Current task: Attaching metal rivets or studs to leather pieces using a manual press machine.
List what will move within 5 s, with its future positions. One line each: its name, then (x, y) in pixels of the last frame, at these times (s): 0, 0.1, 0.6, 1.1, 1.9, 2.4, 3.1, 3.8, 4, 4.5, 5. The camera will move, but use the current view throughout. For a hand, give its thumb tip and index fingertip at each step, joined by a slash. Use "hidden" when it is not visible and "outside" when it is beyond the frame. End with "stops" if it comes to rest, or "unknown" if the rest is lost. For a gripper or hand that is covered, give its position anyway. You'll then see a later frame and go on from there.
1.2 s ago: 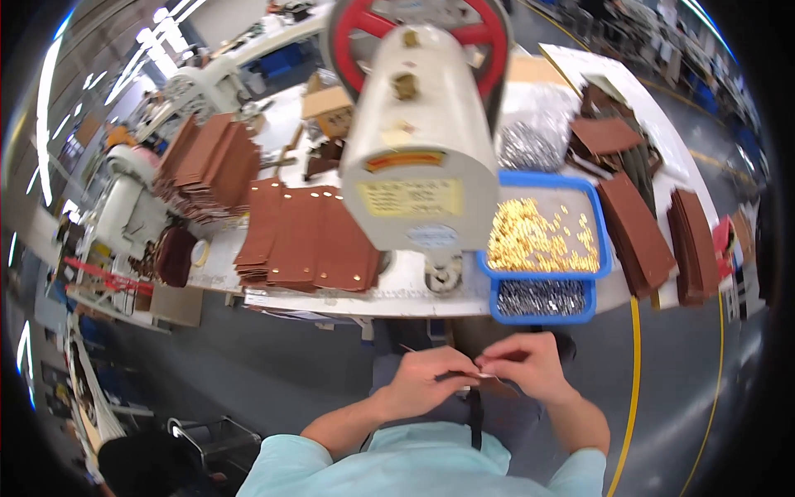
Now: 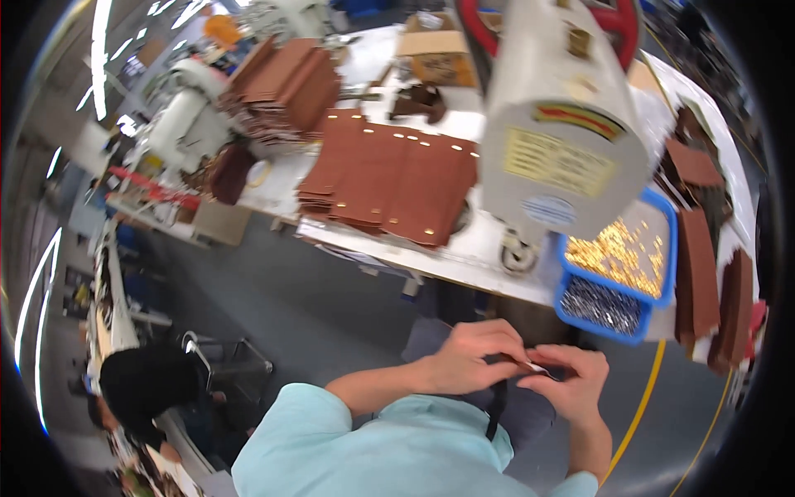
brown leather piece with white backing: (528, 368) (533, 365) (535, 353) (515, 359) (503, 353) (514, 350) (512, 368) (529, 363) (536, 347) stops
small gold rivet: hidden hidden hidden hidden hidden hidden (529, 350) (525, 358) (525, 360) (522, 361) (518, 362)
left hand: (518, 368)/(524, 358) (520, 370)/(526, 361) (515, 358)/(525, 348) (514, 371)/(523, 343) (495, 331)/(498, 320) (508, 326)/(516, 320) (522, 348)/(533, 344) (515, 367)/(527, 352) (518, 362)/(528, 351) (509, 368)/(509, 364) (503, 364)/(507, 365)
right hand: (517, 387)/(535, 350) (519, 383)/(539, 350) (525, 358)/(532, 337) (520, 357)/(523, 350) (632, 257)/(632, 251) (642, 252)/(644, 250) (532, 359)/(537, 350) (531, 361)/(535, 353) (570, 327)/(570, 319) (586, 302)/(587, 297) (590, 301)/(591, 296)

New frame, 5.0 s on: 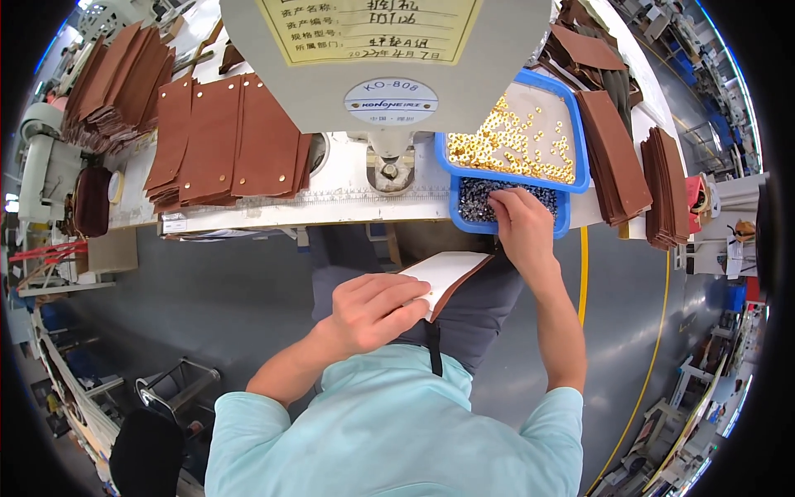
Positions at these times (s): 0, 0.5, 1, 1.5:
brown leather piece with white backing: (442, 278) (429, 283) (423, 290) (418, 286)
left hand: (414, 300)/(418, 302) (424, 314)/(426, 317) stops
right hand: (494, 203)/(494, 198) (455, 303)/(447, 296) (447, 312)/(443, 309) (445, 311)/(440, 310)

